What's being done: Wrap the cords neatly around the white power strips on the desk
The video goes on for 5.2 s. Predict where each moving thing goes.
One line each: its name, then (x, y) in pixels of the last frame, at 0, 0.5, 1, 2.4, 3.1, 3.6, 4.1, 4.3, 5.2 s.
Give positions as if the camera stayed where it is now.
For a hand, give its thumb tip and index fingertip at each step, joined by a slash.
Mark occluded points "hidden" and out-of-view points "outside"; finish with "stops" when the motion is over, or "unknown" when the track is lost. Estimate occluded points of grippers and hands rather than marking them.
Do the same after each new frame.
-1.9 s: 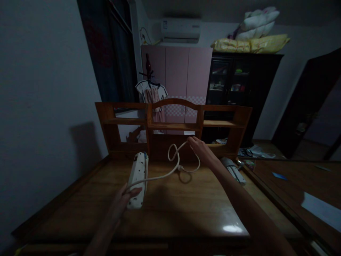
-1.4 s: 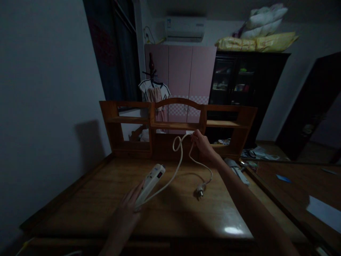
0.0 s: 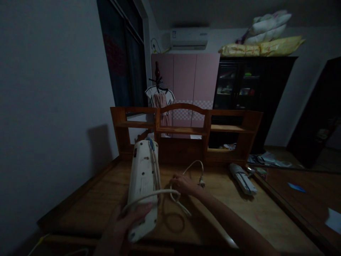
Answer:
white power strip with cord: (144, 186) (137, 146) (132, 166) (136, 171) (158, 174) (148, 175) (137, 168) (127, 172) (133, 180)
left hand: (147, 204)/(144, 191) (144, 150)/(142, 143) (139, 172)/(134, 166) (144, 179)/(140, 173) (165, 185)/(160, 174) (152, 174)/(152, 171) unknown
right hand: (175, 190)/(172, 186) (191, 189)/(186, 194) (219, 155)/(215, 151) (186, 179)/(184, 182) (170, 178)/(168, 182) (178, 180)/(178, 184) (172, 204)/(181, 209) (170, 183)/(177, 188) (182, 153)/(182, 158)

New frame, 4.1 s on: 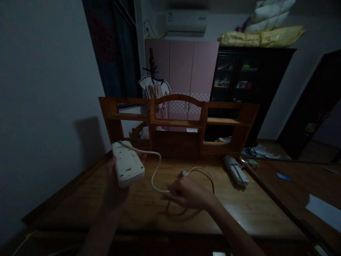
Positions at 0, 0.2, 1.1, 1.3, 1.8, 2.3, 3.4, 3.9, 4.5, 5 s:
white power strip with cord: (127, 162) (115, 166) (123, 175) (123, 177) (107, 192) (89, 198) (95, 183) (115, 178) (125, 195) (156, 202)
right hand: (166, 198)/(175, 202) (163, 176)/(171, 181) (176, 145)/(176, 151) (179, 150)/(176, 150) (182, 188)/(179, 177) (175, 178)/(180, 181) (184, 189)/(175, 182) (178, 211)/(171, 194) (193, 159)/(195, 161) (206, 165)/(200, 155)

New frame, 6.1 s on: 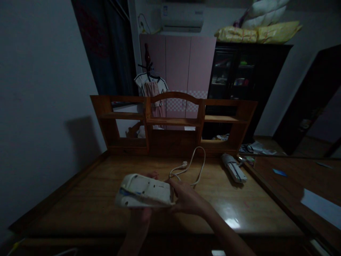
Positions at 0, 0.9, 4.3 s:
white power strip with cord: (147, 192) (175, 219) (158, 193)
left hand: (141, 198)/(144, 174) (159, 193)/(180, 199) (163, 172)/(168, 180)
right hand: (169, 211)/(167, 188) (176, 176)/(175, 175) unknown

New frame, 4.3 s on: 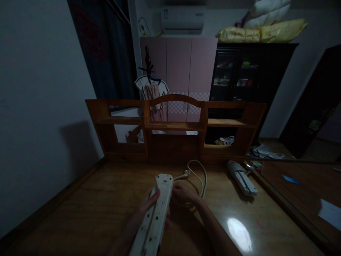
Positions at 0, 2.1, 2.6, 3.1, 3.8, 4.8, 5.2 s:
white power strip with cord: (155, 215) (173, 241) (142, 197) (150, 200) outside (169, 228) (167, 201)
left hand: (161, 189)/(166, 196) outside/(171, 237) (147, 180)/(152, 174) (163, 181)/(162, 173) outside/(193, 235) (182, 226)/(180, 178) (173, 183)/(175, 173)

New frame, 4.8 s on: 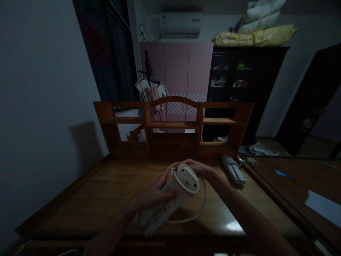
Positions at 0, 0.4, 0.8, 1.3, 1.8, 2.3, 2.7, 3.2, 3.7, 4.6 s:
white power strip with cord: (169, 200) (168, 183) (144, 153) (133, 162) (143, 181) (144, 187) (152, 192) (157, 194) (151, 184) (159, 174)
left hand: (179, 193)/(177, 163) (172, 165)/(174, 160) (141, 136)/(150, 139) (136, 144)/(142, 145) (145, 148)/(159, 168) (154, 166)/(156, 162) (164, 176)/(163, 169) (168, 194)/(165, 172) (160, 180)/(153, 163) (157, 184)/(155, 164)
right hand: (181, 171)/(180, 175) (179, 172)/(177, 171) (197, 169)/(197, 169) (188, 144)/(187, 145) (156, 176)/(149, 176) (172, 171)/(172, 176) (171, 180)/(174, 171) (175, 176)/(176, 176) (181, 175)/(180, 172) (180, 182)/(175, 180)

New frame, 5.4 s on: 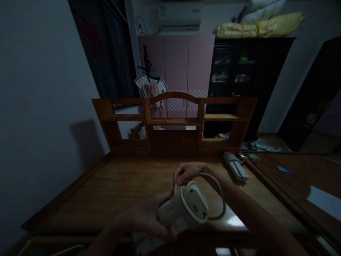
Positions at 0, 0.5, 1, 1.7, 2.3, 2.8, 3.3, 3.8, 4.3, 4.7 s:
white power strip with cord: (173, 217) (153, 170) (160, 172) (143, 161) (134, 166) (142, 184) (159, 212) (181, 224) (155, 192) (160, 187)
left hand: (173, 241)/(182, 200) (164, 163)/(157, 154) (169, 168)/(162, 151) (154, 158)/(147, 139) (145, 160)/(134, 142) (153, 179)/(152, 168) (167, 220)/(176, 195) (178, 255)/(183, 219) (162, 198)/(157, 171) (167, 189)/(160, 166)
right hand: (179, 184)/(178, 184) (181, 171)/(174, 168) (183, 162)/(180, 161) (171, 158)/(167, 165) (170, 156)/(171, 158) (175, 170)/(169, 170) (173, 192)/(171, 189) (173, 190)/(171, 187) unknown

